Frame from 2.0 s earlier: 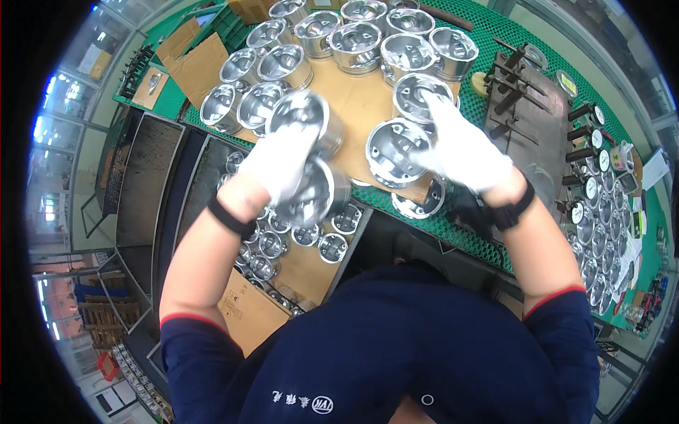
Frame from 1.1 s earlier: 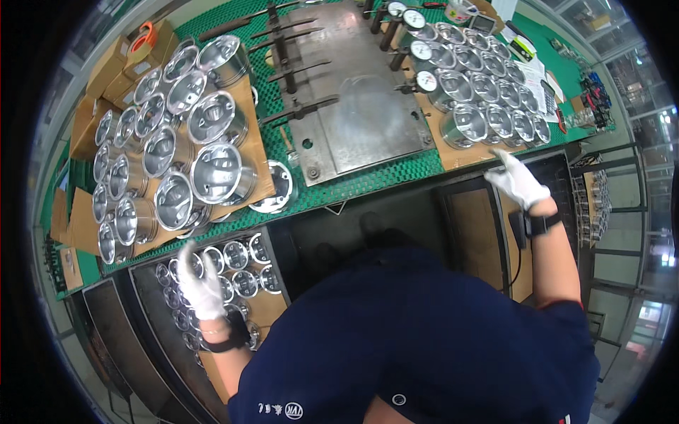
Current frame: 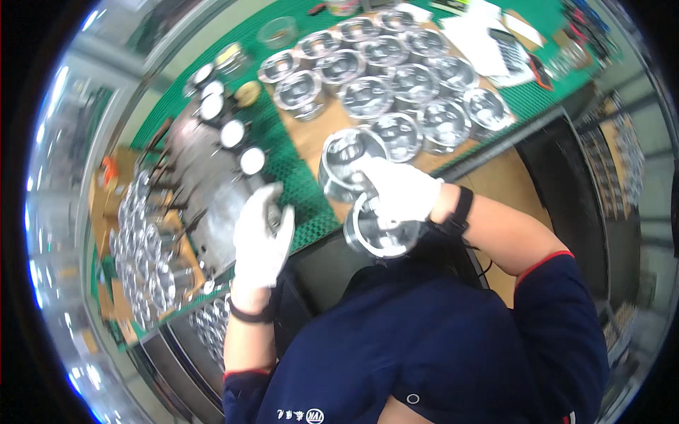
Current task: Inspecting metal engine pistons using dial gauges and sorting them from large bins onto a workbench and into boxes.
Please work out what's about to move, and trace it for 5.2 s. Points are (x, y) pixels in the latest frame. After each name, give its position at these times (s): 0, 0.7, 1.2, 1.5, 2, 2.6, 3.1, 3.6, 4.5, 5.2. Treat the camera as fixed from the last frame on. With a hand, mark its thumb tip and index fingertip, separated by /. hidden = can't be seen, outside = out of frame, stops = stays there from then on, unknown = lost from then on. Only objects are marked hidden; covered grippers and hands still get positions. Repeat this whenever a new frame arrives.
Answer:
pair of metal pistons: (367, 194) (556, 323) (537, 292) (534, 279) (525, 297) (529, 293) (537, 282) stops
pair of metal pistons: hidden (429, 144) (526, 206) (549, 188) (540, 173) (544, 175) (576, 266) stops
left hand: (289, 215)/(276, 191) (350, 125)/(346, 100) (460, 173)/(458, 141) (518, 186)/(523, 176) (518, 171)/(523, 169) (522, 178)/(529, 175) (538, 209)/(543, 200) (528, 355)/(529, 341) (538, 331)/(537, 316) (563, 356)/(569, 336)
right hand: (368, 195)/(351, 178) (550, 326)/(561, 320) (534, 295)/(541, 290) (530, 286)/(538, 281) (521, 306)/(531, 297) (525, 303)/(535, 294) (532, 290)/(539, 279) (537, 280)/(533, 276) (540, 307)/(551, 293) (525, 411)/(532, 403)

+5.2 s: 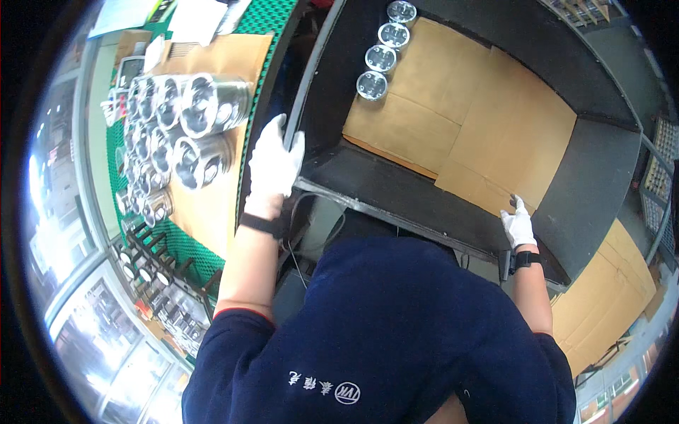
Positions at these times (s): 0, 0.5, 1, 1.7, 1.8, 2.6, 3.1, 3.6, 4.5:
pair of metal pistons: (185, 157) (188, 156) (198, 155) (193, 199) (194, 197) (206, 187) (204, 193) (197, 199) (371, 134)
pair of metal pistons: (196, 104) (196, 104) (196, 104) (201, 119) (201, 117) (205, 112) (214, 127) (457, 172) (500, 192)
left hand: (297, 133)/(278, 117) (197, 161)/(164, 149) (201, 156)/(191, 144) (209, 200)/(196, 172) (211, 197)/(198, 167) (204, 192)/(185, 169) (204, 199)/(187, 175) (196, 210)/(177, 182) (371, 141)/(379, 132)
right hand: (505, 211)/(515, 195) (511, 222)/(521, 207) (232, 109)/(210, 87) (191, 119)/(194, 114) (194, 117)/(195, 112) (195, 113)/(195, 107) (206, 123)/(212, 118) (459, 181)/(477, 155) (503, 206)/(515, 187)

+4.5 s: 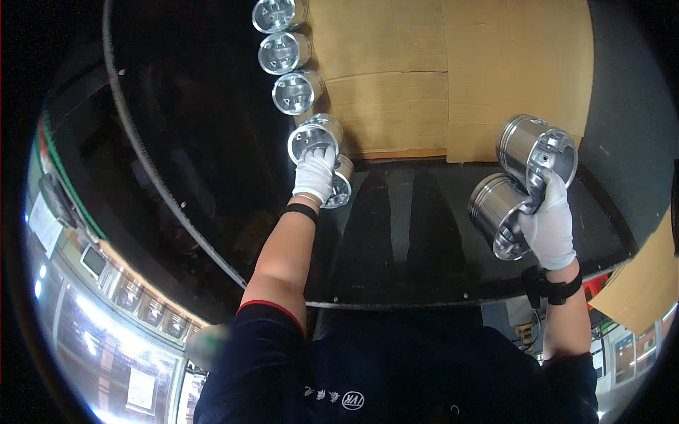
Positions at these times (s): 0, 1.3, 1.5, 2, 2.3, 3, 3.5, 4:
pair of metal pistons: (521, 185) (516, 182) (513, 182) (515, 181) (517, 182) (514, 178) (513, 177) (512, 145)
left hand: (327, 169)/(330, 151) (345, 185)/(338, 165) (347, 202)/(340, 193) (340, 202)/(338, 193) (339, 178)/(329, 170) (339, 154)/(327, 151) (326, 172)/(327, 142) (321, 167)/(326, 143)
right hand: (530, 205)/(541, 172) (525, 202)/(533, 165) (523, 203)/(531, 165) (522, 202)/(531, 165) (524, 202)/(535, 167) (521, 199)/(529, 163) (519, 192)/(525, 162) (509, 161)/(524, 136)

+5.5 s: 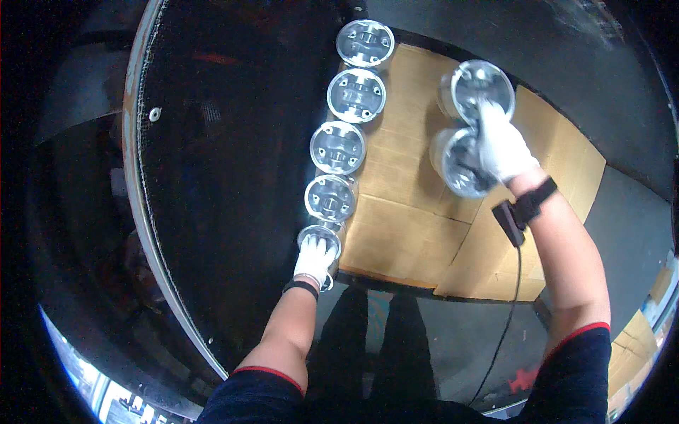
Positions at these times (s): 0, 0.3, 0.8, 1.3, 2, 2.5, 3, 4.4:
pair of metal pistons: (318, 257) (318, 260) (322, 261) (323, 274) (323, 274) (323, 274) hidden hidden
pair of metal pistons: (471, 127) (423, 89) (420, 81) (411, 93) stops
left hand: (327, 270)/(332, 245) (328, 268)/(333, 250) (331, 267)/(335, 252) (365, 285)/(356, 262) outside outside outside outside/(429, 420)
right hand: (472, 139)/(472, 115) (429, 94)/(428, 75) (415, 93)/(421, 58) (504, 336)/(520, 306) (488, 378)/(492, 359) (496, 365)/(502, 349) (500, 319)/(506, 299) (479, 370)/(479, 355)

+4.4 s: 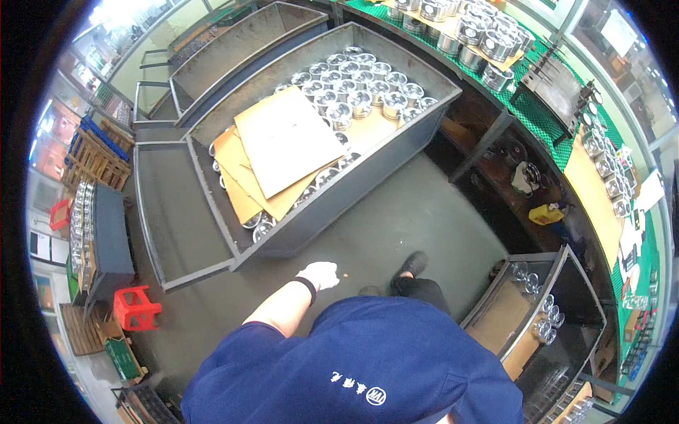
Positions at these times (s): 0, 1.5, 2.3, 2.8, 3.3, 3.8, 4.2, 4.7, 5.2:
left hand: (337, 281)/(332, 275) (427, 111)/(421, 112) (411, 91)/(405, 93) (393, 84)/(389, 84) (380, 67)/(373, 70) (375, 71)/(369, 75) (387, 73)/(378, 65) outside (487, 146)/(483, 144)
right hand: (478, 352)/(489, 350) (508, 57)/(511, 51) (507, 58)/(520, 51) (502, 53)/(510, 44) (508, 61)/(514, 48) (510, 60)/(519, 51) (505, 59)/(505, 51) (509, 74)/(511, 62) (512, 267)/(513, 271)

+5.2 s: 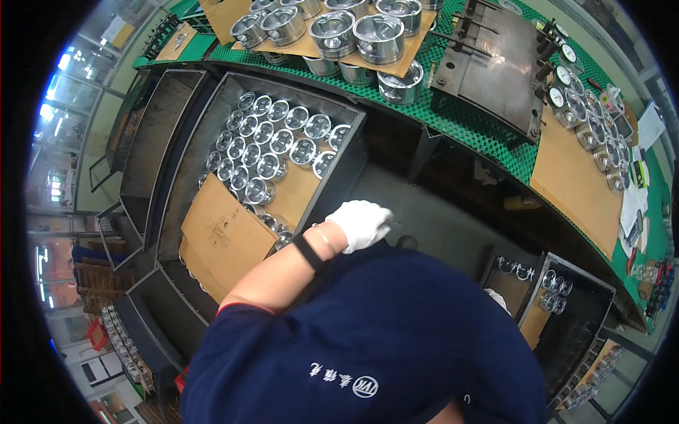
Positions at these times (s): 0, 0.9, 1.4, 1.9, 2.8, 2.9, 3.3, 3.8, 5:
left hand: (386, 229)/(386, 220) (340, 205)/(335, 199) (353, 195)/(353, 188) (353, 198)/(350, 190) unknown
right hand: (478, 296)/(483, 293) (450, 316)/(451, 318) (426, 334)/(424, 337) (434, 324)/(435, 325) (494, 344)/(494, 354) (490, 345)/(491, 356) (493, 347)/(504, 358) (510, 307)/(510, 316) (455, 186)/(464, 184)

